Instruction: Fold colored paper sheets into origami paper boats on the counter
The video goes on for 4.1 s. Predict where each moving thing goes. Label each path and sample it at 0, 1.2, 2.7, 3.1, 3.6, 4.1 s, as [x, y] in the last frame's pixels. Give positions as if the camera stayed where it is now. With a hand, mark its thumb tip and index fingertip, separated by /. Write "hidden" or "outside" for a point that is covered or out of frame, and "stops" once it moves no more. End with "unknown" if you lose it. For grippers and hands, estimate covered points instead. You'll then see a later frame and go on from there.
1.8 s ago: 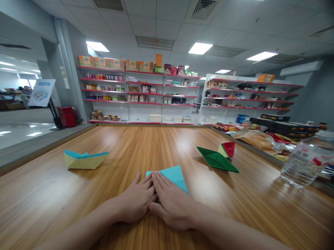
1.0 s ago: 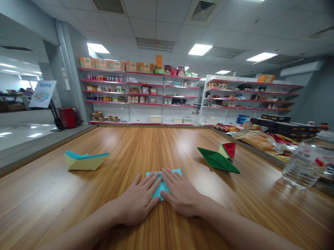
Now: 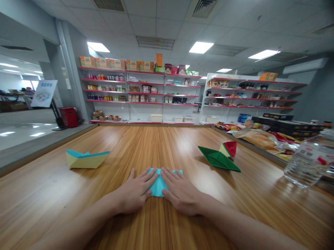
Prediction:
light blue paper sheet: [160, 182] [155, 191] [162, 186] [157, 174] stops
left hand: [152, 191]/[160, 174] [156, 187]/[149, 168] [158, 184]/[162, 174] [156, 179]/[158, 169] [155, 176]/[154, 167] [154, 176]/[155, 166]
right hand: [164, 192]/[161, 173] [161, 197]/[157, 180] [170, 173]/[167, 171] [168, 177]/[169, 159] [172, 194]/[159, 185] [172, 195]/[159, 186]

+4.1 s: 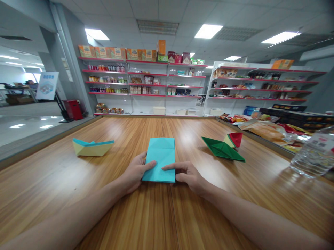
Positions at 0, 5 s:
light blue paper sheet: [160, 160] [166, 164]
right hand: [177, 179]/[163, 171] [175, 168]/[170, 168]

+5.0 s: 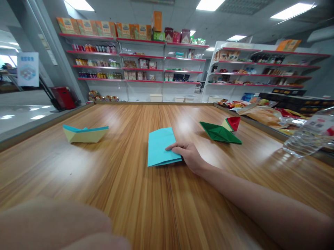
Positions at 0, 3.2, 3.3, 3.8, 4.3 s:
light blue paper sheet: [163, 147] [168, 147] [167, 148] [167, 147] [168, 142]
right hand: [172, 150]/[166, 151] [178, 150]/[170, 152] [178, 150]/[171, 152] [177, 149]/[170, 152] [179, 147]/[173, 136]

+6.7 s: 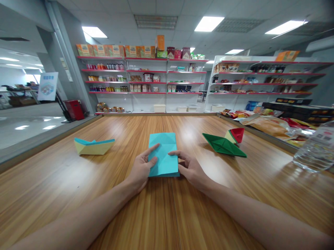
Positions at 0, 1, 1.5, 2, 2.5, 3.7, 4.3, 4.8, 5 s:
light blue paper sheet: [163, 154] [169, 156] [171, 158] [173, 159] [176, 158] [174, 160] [173, 170] [165, 150] [164, 150]
left hand: [162, 157]/[159, 144] [168, 166]/[164, 160] [165, 160]/[164, 168] [165, 160]/[165, 145] [162, 156]/[166, 161] [167, 161]/[164, 173] [171, 169]/[164, 184] [166, 159]/[167, 173] [162, 154]/[160, 166]
right hand: [173, 164]/[169, 154] [175, 161]/[175, 157] [175, 158]/[180, 165] [176, 155]/[178, 162] [179, 152]/[179, 155] [175, 155]/[172, 156] [178, 154]/[173, 163] [169, 167]/[171, 176] [166, 173]/[168, 181]

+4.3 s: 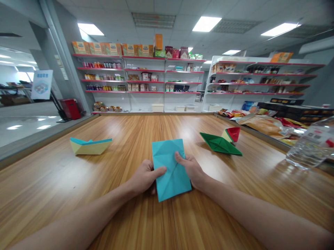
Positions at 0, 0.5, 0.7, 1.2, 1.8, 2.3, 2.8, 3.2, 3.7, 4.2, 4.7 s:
light blue paper sheet: [171, 169] [163, 148] [161, 149] [163, 156] [168, 167] [169, 166] [168, 167] [169, 171] [175, 158] stops
left hand: [168, 168]/[161, 182] [164, 158]/[164, 172] [159, 153]/[157, 165] [160, 159]/[153, 172] [166, 168]/[166, 172] [169, 171]/[172, 166] [170, 176]/[173, 164] [169, 181]/[172, 167] [170, 165]/[166, 172] [167, 162]/[164, 171] [170, 167]/[167, 172]
right hand: [175, 152]/[171, 162] [166, 165]/[168, 174] [163, 172]/[165, 179] [168, 167]/[169, 163] [169, 171]/[164, 163] [170, 169]/[164, 158] [169, 171]/[165, 164] [169, 169]/[166, 163] [179, 148]/[175, 151] [171, 161]/[170, 153] [180, 146]/[173, 149]

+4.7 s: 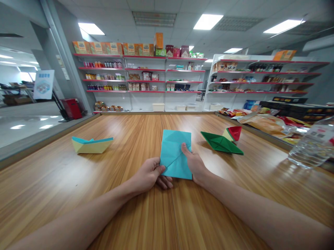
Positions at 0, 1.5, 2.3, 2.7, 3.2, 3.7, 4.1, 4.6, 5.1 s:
light blue paper sheet: [176, 154] [175, 148] [167, 162] [166, 169] [171, 160] [174, 155] [173, 152] [166, 168] [168, 171]
left hand: [171, 165]/[168, 170] [153, 147]/[164, 159] [163, 156]/[164, 156] [153, 148]/[153, 152] [165, 158]/[167, 162] [169, 165]/[171, 172] [168, 163]/[167, 175] [160, 153]/[161, 165] [162, 156]/[158, 171]
right hand: [181, 144]/[174, 148] [175, 153]/[172, 149] [169, 161]/[167, 159] [167, 167]/[166, 166] [172, 156]/[170, 157] [176, 152]/[174, 151] [176, 152]/[172, 152] [168, 165]/[165, 166] [173, 154]/[169, 158]

